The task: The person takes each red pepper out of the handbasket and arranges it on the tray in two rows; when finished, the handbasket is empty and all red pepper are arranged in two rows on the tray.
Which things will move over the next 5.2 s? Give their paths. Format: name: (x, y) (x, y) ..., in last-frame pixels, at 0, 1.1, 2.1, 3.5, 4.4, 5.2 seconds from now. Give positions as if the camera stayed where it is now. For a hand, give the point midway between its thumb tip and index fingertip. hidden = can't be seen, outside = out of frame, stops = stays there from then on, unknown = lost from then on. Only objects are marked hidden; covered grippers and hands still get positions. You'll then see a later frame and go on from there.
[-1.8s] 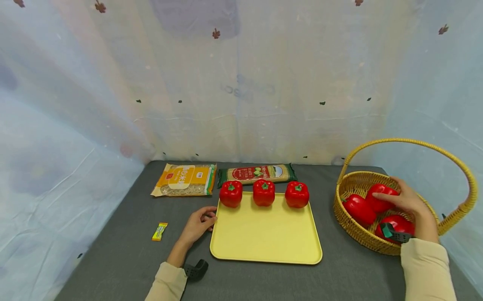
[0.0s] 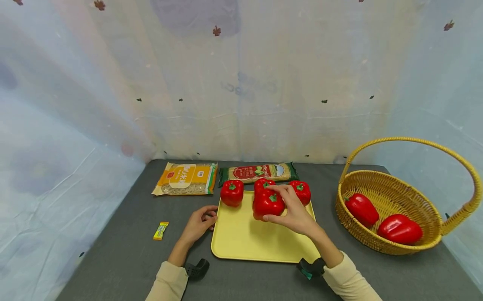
red bell pepper: (269, 205) (250, 218) (229, 215) stops
right hand: (263, 203) (246, 218) (228, 214) (226, 216) (237, 209) (325, 189)

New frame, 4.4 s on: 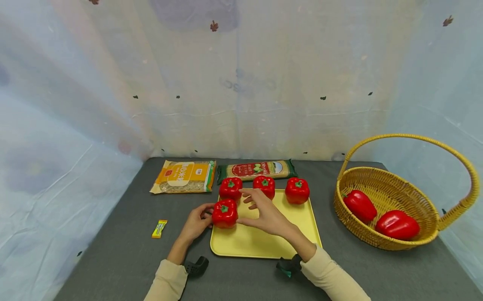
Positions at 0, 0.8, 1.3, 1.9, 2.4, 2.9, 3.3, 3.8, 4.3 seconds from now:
red bell pepper: (360, 205) (360, 205) (360, 205) (360, 205) (362, 204) (363, 206) (362, 203) (368, 185) (367, 180)
right hand: (236, 207) (324, 186) (354, 190) (361, 195) (360, 199) (360, 200) (363, 196) (370, 181) (359, 176)

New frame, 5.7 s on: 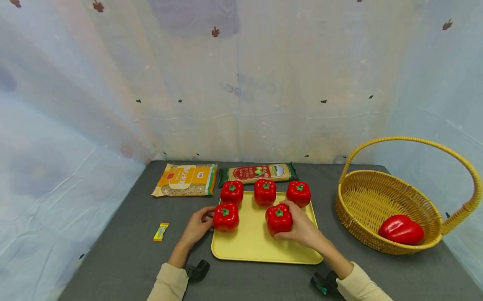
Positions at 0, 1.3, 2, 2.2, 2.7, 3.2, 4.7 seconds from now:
red bell pepper: (279, 219) (279, 224) (268, 218) stops
right hand: (275, 220) (279, 223) (269, 218) (268, 217) (268, 217) (292, 210) (379, 197)

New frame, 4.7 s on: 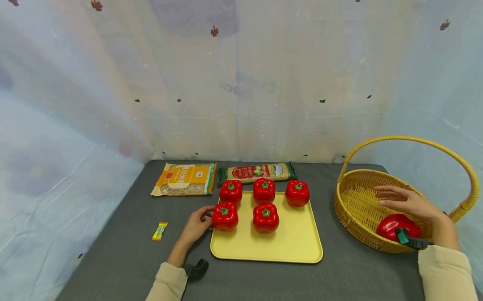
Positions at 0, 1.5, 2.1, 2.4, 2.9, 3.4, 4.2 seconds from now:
red bell pepper: (398, 228) (387, 227) (380, 208) (373, 194) (341, 195) (314, 209) (304, 217)
right hand: (378, 196) (382, 221) (378, 203) (371, 187) (341, 194) (312, 209) (301, 218)

